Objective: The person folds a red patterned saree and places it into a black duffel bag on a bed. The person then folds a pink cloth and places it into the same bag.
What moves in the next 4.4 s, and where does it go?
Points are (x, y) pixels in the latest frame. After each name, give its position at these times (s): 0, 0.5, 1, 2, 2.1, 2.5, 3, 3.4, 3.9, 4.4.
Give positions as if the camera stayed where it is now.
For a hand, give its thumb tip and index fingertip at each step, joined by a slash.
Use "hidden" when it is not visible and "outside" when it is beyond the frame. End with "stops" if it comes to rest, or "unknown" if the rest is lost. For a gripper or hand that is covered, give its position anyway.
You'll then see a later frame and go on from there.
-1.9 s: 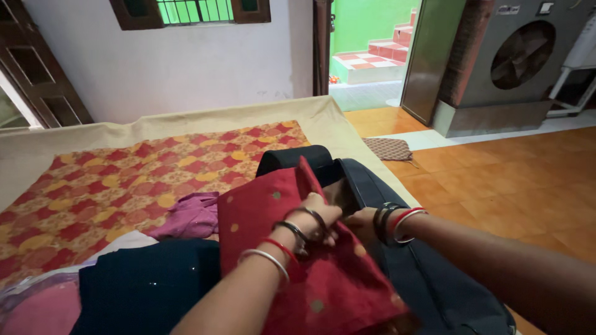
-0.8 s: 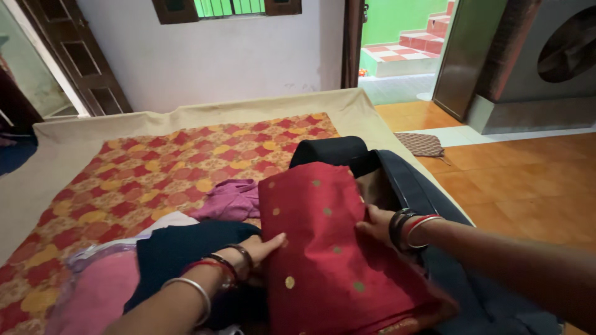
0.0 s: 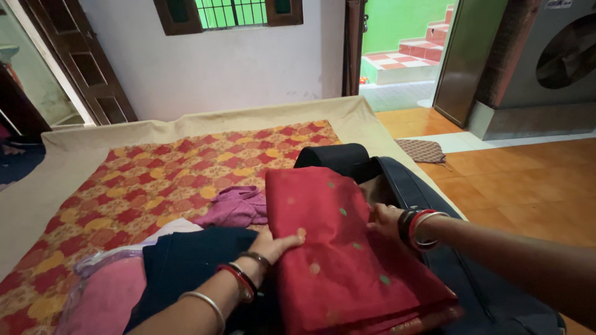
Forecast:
red patterned saree: (340, 251) (312, 195) (299, 208) (228, 164) (214, 192) (164, 242) (182, 294) (188, 293) (172, 284) (157, 289)
left hand: (301, 236)/(296, 227) (304, 106)/(300, 109) (297, 137)/(285, 132) (168, 81)/(180, 64) (143, 130)/(153, 114) (88, 237)/(88, 222) (187, 271)/(180, 243) (230, 252)/(215, 235) (180, 240)/(169, 230) (147, 232)/(147, 220)
right hand: (366, 228)/(374, 215) (324, 163)/(313, 162) (321, 157)/(307, 182) (303, 165)/(298, 166) (287, 175)/(294, 160) (231, 210)/(238, 184) (250, 266)/(256, 246) (217, 286)/(236, 253) (155, 298)/(168, 257) (157, 297)/(154, 275)

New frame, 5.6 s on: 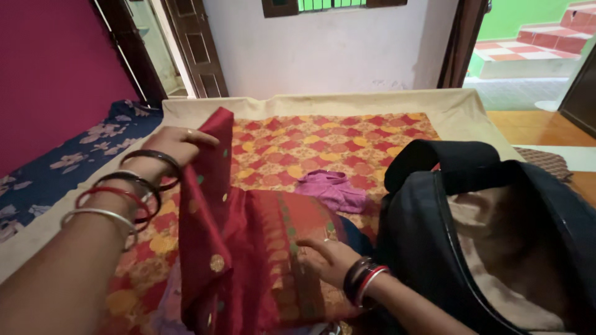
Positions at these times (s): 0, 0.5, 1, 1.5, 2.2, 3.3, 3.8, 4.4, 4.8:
red patterned saree: (256, 247) (243, 236) (272, 242) (281, 258) (301, 264) (285, 263) (288, 258) (298, 238) (298, 241)
left hand: (190, 155)/(219, 144) (181, 147)/(207, 128) (221, 169)/(233, 151) (295, 182)/(290, 182) (326, 218)/(323, 197) (248, 276)/(234, 243) (257, 241)/(250, 247) (270, 223)/(257, 225) (269, 216)/(252, 216)
right hand: (303, 259)/(300, 241) (230, 277)/(232, 241) (284, 265)/(267, 240) (314, 194)/(311, 193) (350, 261)/(348, 250) (313, 273)/(319, 235) (318, 270)/(327, 233) (266, 300)/(277, 226) (288, 294)/(285, 234)

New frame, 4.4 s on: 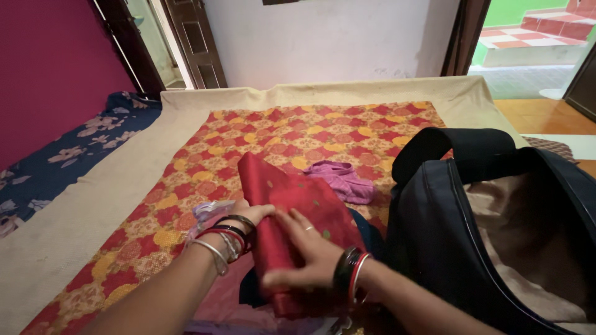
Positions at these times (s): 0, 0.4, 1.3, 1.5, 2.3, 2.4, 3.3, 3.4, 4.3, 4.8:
red patterned saree: (303, 223) (302, 227) (290, 163) (285, 201) (331, 178) (354, 137) (492, 166) (485, 175) (480, 180) (473, 187)
left hand: (273, 209)/(260, 212) (272, 202)/(254, 203) (195, 165)/(204, 189) (196, 183)/(194, 203) (245, 159)/(219, 170) (246, 143)/(229, 160) (410, 113)/(397, 130) (411, 113)/(400, 130) (571, 130)/(576, 104) (578, 120)/(586, 107)
right hand: (272, 285)/(282, 211) (294, 279)/(290, 219) (347, 128)/(340, 132) (354, 190)/(346, 195) (364, 140)/(360, 125) (384, 100)/(377, 85) (590, 108)/(594, 107) (573, 122)/(567, 123) (503, 226)/(489, 223) (516, 226)/(499, 212)

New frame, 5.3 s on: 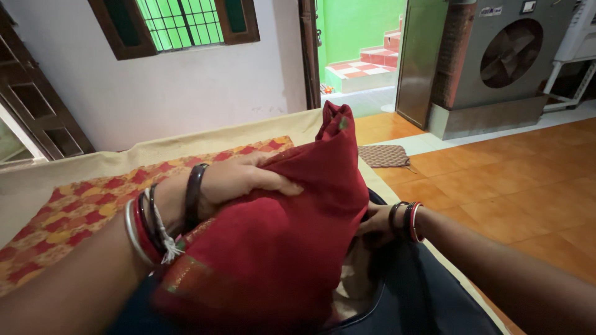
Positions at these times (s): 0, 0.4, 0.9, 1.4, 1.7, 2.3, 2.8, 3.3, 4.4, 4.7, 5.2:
red patterned saree: (279, 233) (280, 226) (337, 243) (354, 248) (349, 249) (345, 255) (336, 268) (326, 265) (318, 258) (321, 257) (330, 266)
left hand: (294, 189)/(314, 173) (263, 172)/(262, 158) (294, 190)/(293, 194) (331, 209)/(338, 202) (327, 218)/(330, 209) (330, 253)/(318, 215) (301, 262)/(285, 247) (275, 242)/(270, 229) (344, 334)/(338, 292) outside/(335, 289) (337, 318)/(337, 265)
right hand: (362, 236)/(348, 222) (349, 235)/(350, 226) (378, 251)/(374, 243) (391, 243)/(388, 236) (382, 250)/(378, 243) (371, 241)/(371, 236) (355, 254)/(355, 238) (345, 286)/(337, 242) (349, 290)/(337, 249) (336, 263)/(330, 226) (344, 260)/(339, 226)

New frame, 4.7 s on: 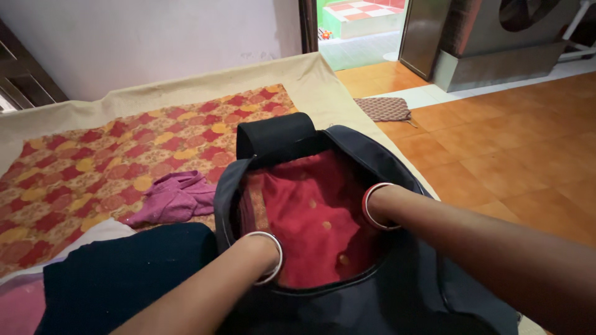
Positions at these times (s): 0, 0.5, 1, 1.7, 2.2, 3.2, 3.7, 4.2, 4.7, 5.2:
red patterned saree: (307, 219) (315, 222) (314, 216) (314, 222) (315, 226) (316, 223) (222, 280) stops
pink blouse: (177, 197) (177, 197) (177, 197) (177, 197) (177, 197) (177, 197) (177, 197) (177, 197) (175, 192) (178, 179)
left hand: (323, 298)/(323, 249) (324, 280)/(325, 225) (310, 235)/(280, 182) (316, 252)/(290, 196) (312, 250)/(286, 196) (313, 239)/(298, 195) (168, 203)/(161, 197) (193, 233)/(178, 218) (213, 219)/(203, 211) (179, 185)/(157, 170)
right hand: (324, 224)/(318, 184) (333, 220)/(328, 184) (334, 210)/(325, 168) (307, 186)/(317, 157) (348, 253)/(334, 202) (322, 211)/(310, 171) (238, 205)/(219, 178) (223, 232)/(216, 212) (222, 232)/(214, 216) (223, 241)/(217, 222)

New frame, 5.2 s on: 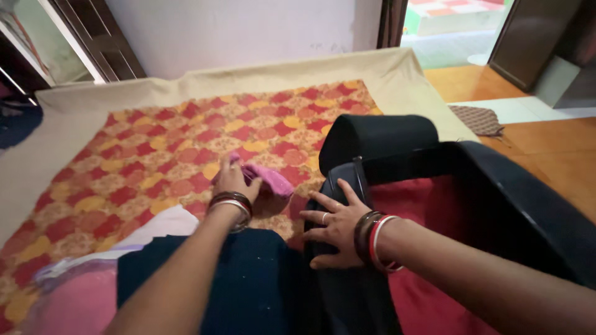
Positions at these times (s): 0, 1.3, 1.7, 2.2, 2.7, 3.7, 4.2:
pink blouse: (263, 178) (197, 226) (322, 227) (325, 178) (326, 175) (331, 253) (308, 231)
left hand: (259, 182)/(238, 161) (174, 99)/(180, 65) (285, 136)/(274, 106) (261, 224)/(261, 196) (174, 186)/(178, 175) (179, 91)/(193, 101) (146, 80)/(150, 83)
right hand: (316, 268)/(305, 238) (265, 155)/(280, 88) (320, 67)/(332, 66) outside outside (397, 93)/(367, 87) (398, 89)/(335, 74)

